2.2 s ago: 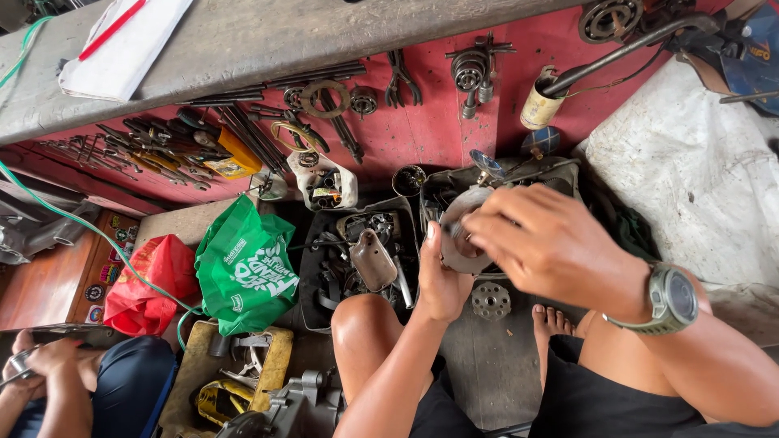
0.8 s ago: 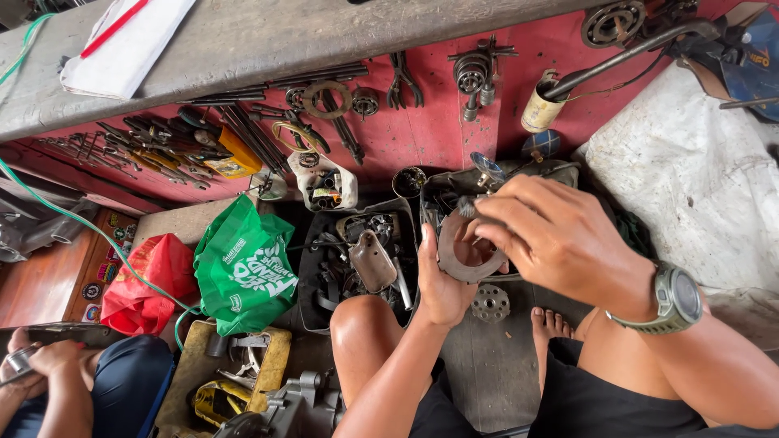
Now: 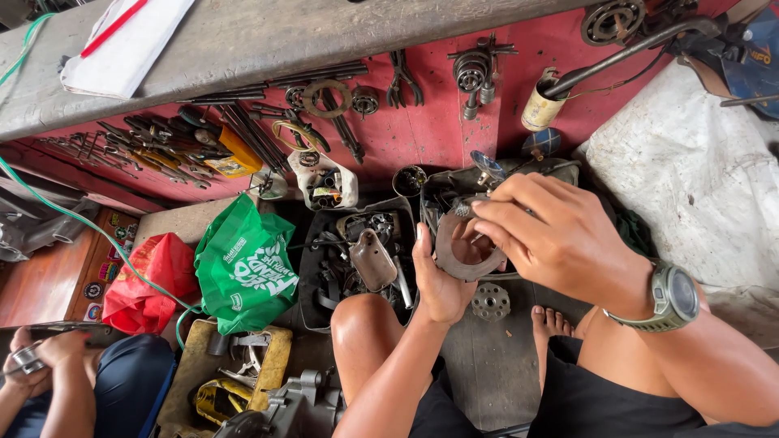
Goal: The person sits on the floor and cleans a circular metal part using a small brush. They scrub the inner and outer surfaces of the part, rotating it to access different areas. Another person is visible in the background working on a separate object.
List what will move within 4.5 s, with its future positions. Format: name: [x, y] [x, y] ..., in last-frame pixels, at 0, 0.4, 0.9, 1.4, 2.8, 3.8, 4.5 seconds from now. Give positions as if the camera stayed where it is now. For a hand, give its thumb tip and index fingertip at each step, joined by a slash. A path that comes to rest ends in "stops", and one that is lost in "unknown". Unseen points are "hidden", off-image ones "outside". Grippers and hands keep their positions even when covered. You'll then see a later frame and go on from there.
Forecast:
flat metal ring plate: [471, 241] [470, 240] [471, 242] [467, 237] [461, 221] [471, 225] [472, 225]
small blue-handled brush: [482, 208] [477, 208] [474, 209] [470, 240] [499, 175] [488, 193] [487, 185]
left hand: [422, 224]/[481, 230] [421, 225]/[486, 216] [414, 226]/[488, 206] [417, 224]/[475, 240] [423, 234]/[478, 196] [453, 254]/[455, 177] [453, 251]/[457, 183]
right hand: [476, 219]/[477, 207] [477, 221]/[474, 211] [474, 227]/[476, 212] [467, 252]/[462, 241] [516, 181]/[497, 163] [506, 200]/[484, 180] [503, 195]/[486, 175]

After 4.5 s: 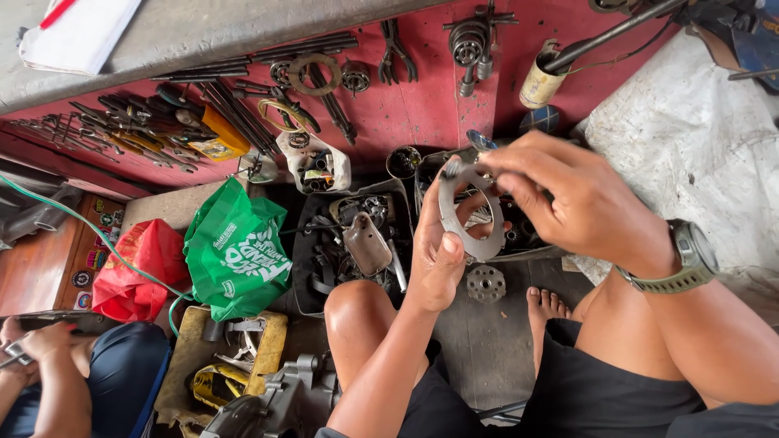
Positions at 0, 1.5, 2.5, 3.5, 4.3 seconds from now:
small blue-handled brush: [487, 169] [504, 184] [510, 173] [505, 183] [510, 181]
left hand: [452, 240]/[455, 167] [457, 242]/[465, 163] [463, 250]/[460, 161] [449, 246]/[458, 162] [484, 254]/[461, 166]
right hand: [505, 180]/[486, 158] [500, 195]/[481, 176] [506, 181]/[487, 164] [500, 194]/[481, 173] [500, 191]/[485, 176]

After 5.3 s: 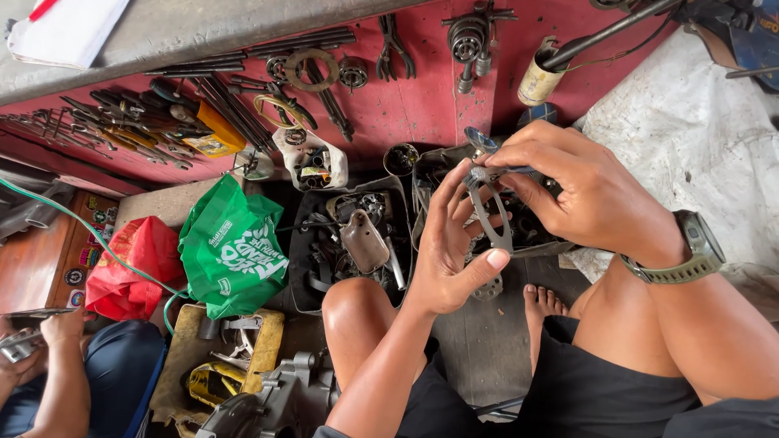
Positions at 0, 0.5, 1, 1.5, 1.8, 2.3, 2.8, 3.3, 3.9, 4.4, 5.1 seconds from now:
right hand: [507, 178]/[488, 164] [503, 194]/[486, 176] [503, 184]/[484, 167] [504, 184]/[488, 172] [504, 186]/[488, 174] [505, 177]/[489, 168] [504, 178]/[490, 170] [506, 170]/[493, 162] [509, 166]/[493, 159] [503, 179]/[489, 167] [506, 171]/[493, 160]

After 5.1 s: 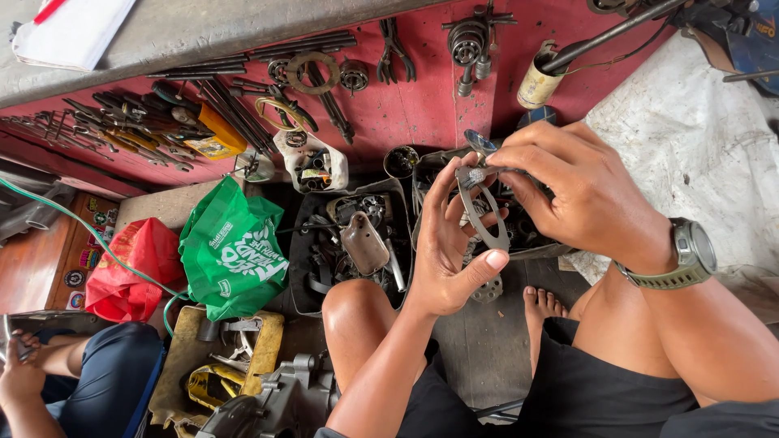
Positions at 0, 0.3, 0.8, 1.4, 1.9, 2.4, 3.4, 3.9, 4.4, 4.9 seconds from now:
flat metal ring plate: [482, 211] [481, 209] [481, 211] [483, 212] [479, 217] [465, 224] [469, 225] [477, 221] [483, 220] [477, 217]
small blue-handled brush: [506, 169] [507, 169] [506, 167] [508, 161] [511, 159] [508, 166] [515, 154] [508, 165] [506, 167] [509, 155]
left hand: [500, 256]/[460, 163] [501, 254]/[459, 164] [501, 256]/[459, 163] [500, 262]/[459, 165] [472, 264]/[457, 165] [427, 250]/[458, 161] [422, 236]/[485, 180] [439, 234]/[483, 186] [454, 232]/[484, 175] [451, 229]/[480, 176]
right hand: [506, 173]/[493, 162] [505, 174]/[492, 162] [503, 168]/[492, 161] [508, 164]/[494, 155] [509, 164]/[495, 157] [517, 162]/[491, 155] [529, 152]/[499, 146] [513, 167]/[487, 160] [514, 170]/[489, 163] [520, 158]/[497, 153]

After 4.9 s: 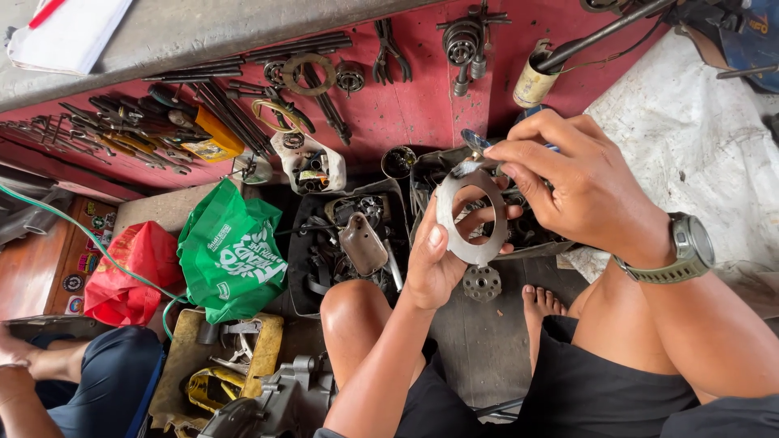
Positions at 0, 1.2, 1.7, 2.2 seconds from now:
small blue-handled brush: [503, 155] [493, 170] [499, 162] [496, 174]
right hand: [514, 157]/[491, 153] [499, 179]/[478, 168] [513, 163]/[488, 158] [502, 179]/[479, 169]

